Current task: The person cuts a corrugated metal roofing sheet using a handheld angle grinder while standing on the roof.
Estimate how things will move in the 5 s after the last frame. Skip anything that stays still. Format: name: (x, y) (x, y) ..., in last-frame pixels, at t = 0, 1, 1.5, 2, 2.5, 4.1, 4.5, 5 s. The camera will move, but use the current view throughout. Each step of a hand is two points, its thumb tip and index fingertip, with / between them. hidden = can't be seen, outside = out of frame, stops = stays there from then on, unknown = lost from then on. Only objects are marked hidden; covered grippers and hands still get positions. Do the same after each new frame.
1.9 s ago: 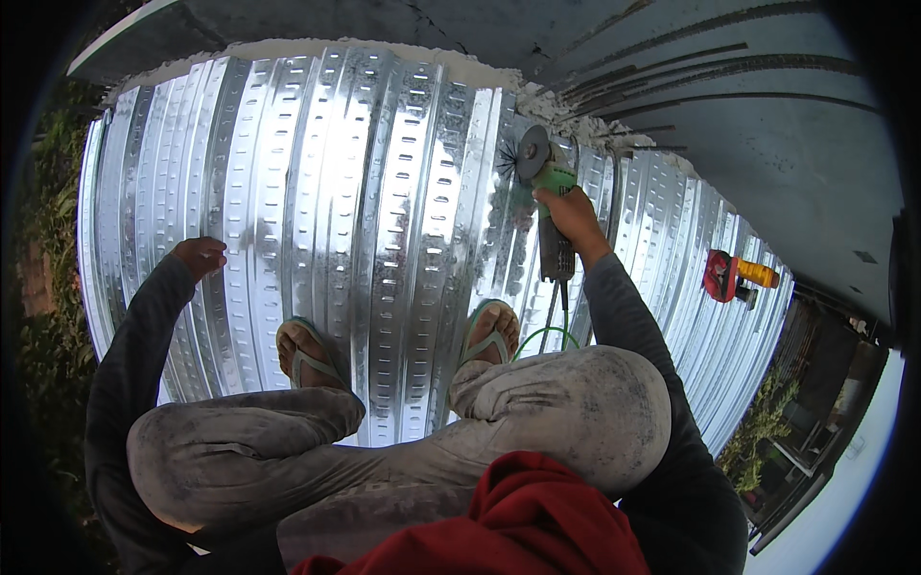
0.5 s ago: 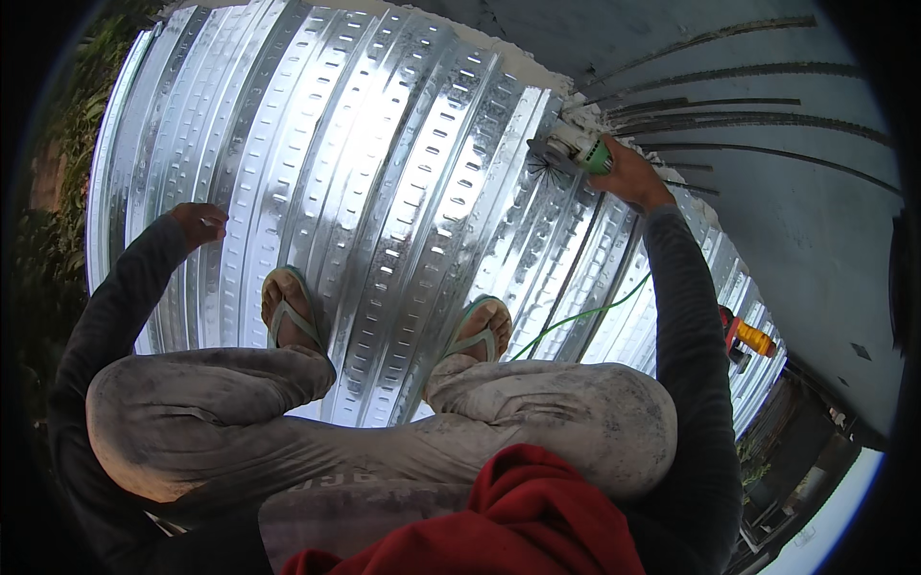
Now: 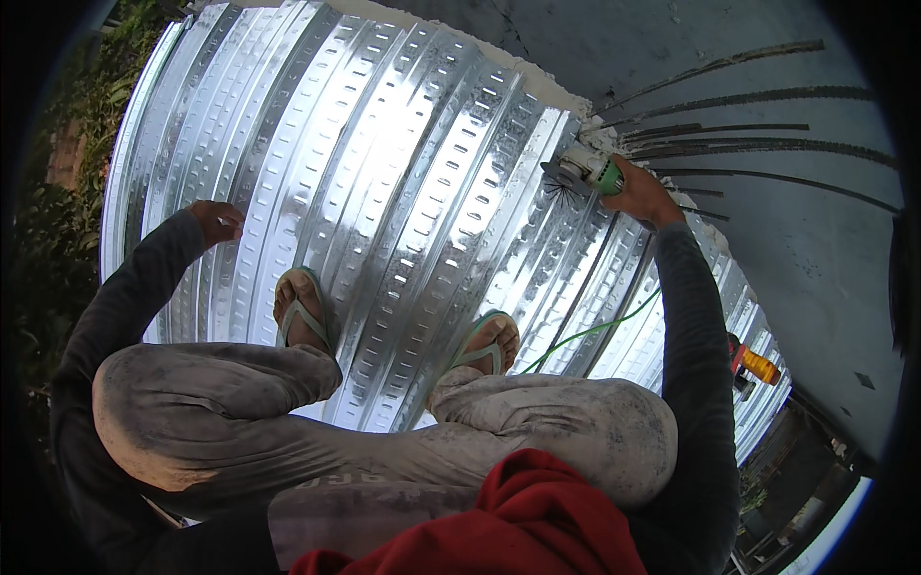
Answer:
green corded angle grinder: (604, 177) (605, 178) (639, 254) (629, 248) (594, 260) (579, 238) (614, 258) (598, 269)
left hand: (237, 235)/(239, 224) (237, 234)/(238, 217) (240, 232)/(244, 219) (238, 240)/(241, 229) (257, 219)/(260, 206) (264, 226)/(268, 213) (259, 231)/(263, 218) (253, 238)/(255, 227)
right hand: (612, 205)/(608, 163) (607, 205)/(609, 158) (625, 261)/(642, 233) (616, 256)/(634, 238) (583, 261)/(590, 257) (562, 238)/(582, 249) (606, 251)/(612, 259) (591, 262)/(594, 269)

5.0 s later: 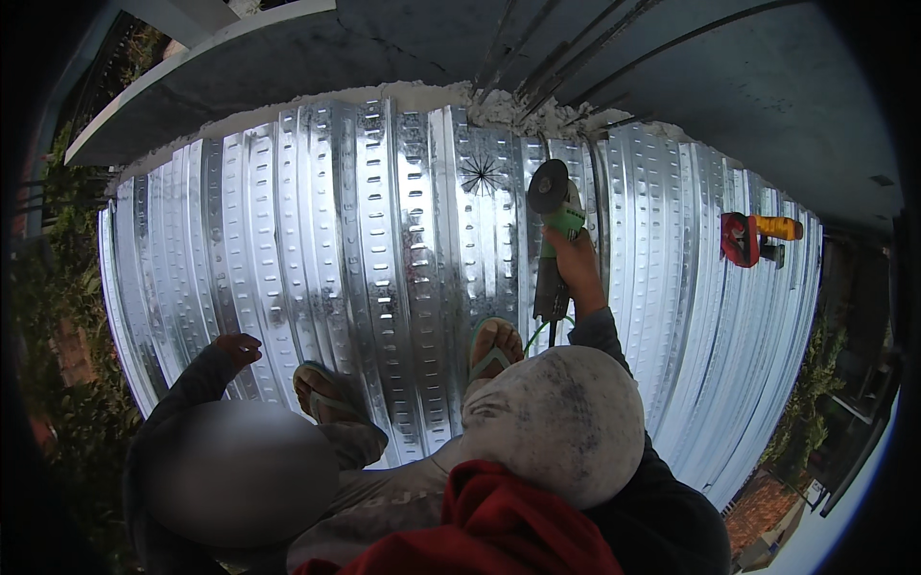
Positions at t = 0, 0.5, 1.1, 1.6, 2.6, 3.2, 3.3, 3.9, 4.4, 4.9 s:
green corded angle grinder: (560, 230) (560, 229) (523, 217) (427, 182) (142, 267) (172, 236) (172, 233) (171, 243) stops
left hand: (258, 356)/(256, 345) (262, 349)/(260, 338) (237, 350)/(237, 341) (381, 546)/(389, 543) (173, 338)/(205, 316) (197, 218)/(203, 216) (194, 215)/(199, 213) (187, 213)/(193, 216) stops
right hand: (547, 229)/(558, 230) (547, 228)/(559, 226) (513, 237)/(515, 209) (419, 222)/(418, 163) (143, 291)/(148, 256) (172, 255)/(180, 228) (173, 251)/(180, 223) (171, 259)/(174, 228) stops

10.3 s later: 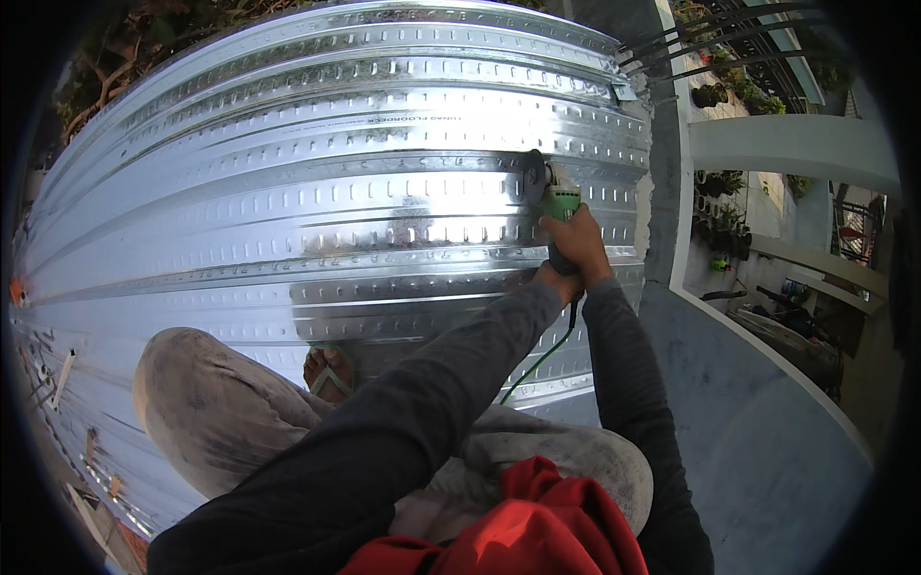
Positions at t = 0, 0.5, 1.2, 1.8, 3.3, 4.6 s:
green corded angle grinder: (560, 204) (547, 192) (573, 215) (522, 210) (560, 214) (610, 209)
left hand: (595, 268)/(589, 254) (579, 258)/(576, 238) (549, 292)/(518, 260) (501, 278)/(466, 230) (553, 293)/(559, 288) (658, 283)/(631, 261)
right hand: (547, 219)/(575, 213) (532, 210)/(561, 204) (562, 207)/(550, 218) (517, 201)/(499, 206) (534, 228)/(561, 235) (611, 228)/(618, 196)

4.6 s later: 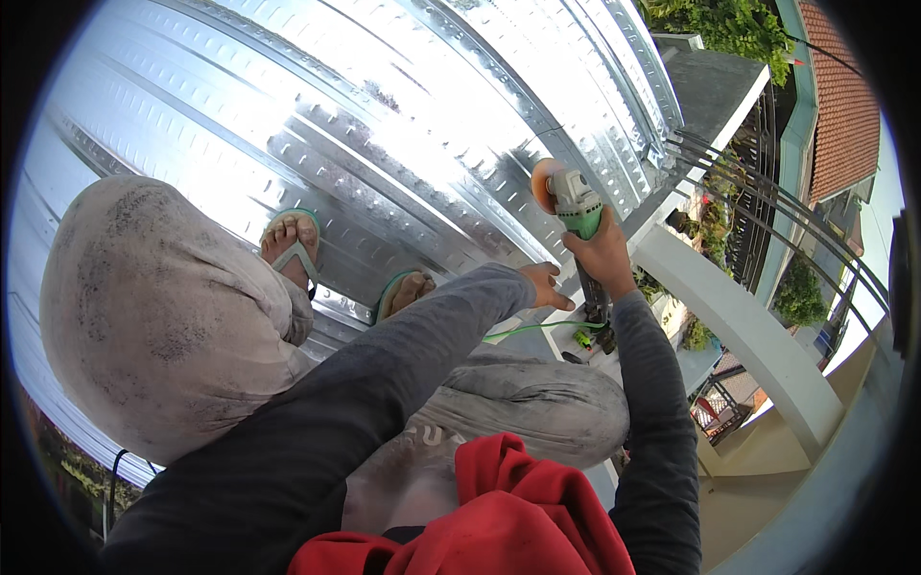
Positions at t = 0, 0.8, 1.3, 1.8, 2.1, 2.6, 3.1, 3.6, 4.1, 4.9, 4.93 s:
green corded angle grinder: (580, 220) (579, 195) (576, 184) (575, 180) (573, 176) (571, 179) (569, 175) (567, 170) (572, 176) (574, 215) (574, 214)
left hand: (570, 308)/(553, 275) (612, 266)/(579, 247) (617, 249)/(581, 234) (613, 245)/(578, 231) (610, 243)/(576, 230) (607, 245)/(573, 231) (607, 243)/(572, 228) (604, 238)/(570, 224) (605, 245)/(572, 230) (605, 283)/(575, 260) (606, 282)/(575, 258)
right hand: (569, 235)/(593, 217) (568, 211)/(580, 197) (566, 198)/(579, 182) (563, 195)/(575, 181) (562, 191)/(572, 174) (560, 194)/(574, 180) (558, 189)/(574, 176) (556, 183)/(574, 173) (561, 191)/(575, 177) (564, 229)/(575, 209) (565, 228)/(576, 208)

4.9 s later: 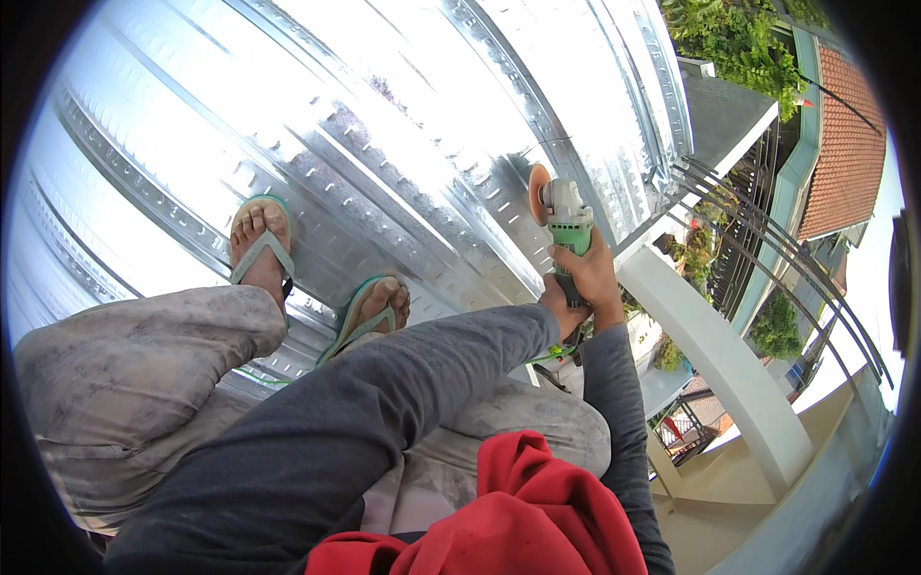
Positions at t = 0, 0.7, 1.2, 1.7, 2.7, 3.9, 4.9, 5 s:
green corded angle grinder: (568, 236) (568, 227) (555, 217) (557, 206) (551, 200) stops
left hand: (592, 310)/(562, 281) (543, 303)/(517, 271) (555, 297)/(521, 261) (558, 290)/(523, 256) (551, 283)/(542, 261) (550, 284)/(549, 264) (549, 281)/(549, 256) (548, 281)/(548, 255)
right hand: (558, 250)/(572, 230) (563, 232)/(558, 219) (542, 221)/(545, 215) (543, 213)/(547, 209) (534, 207)/(549, 204) stops

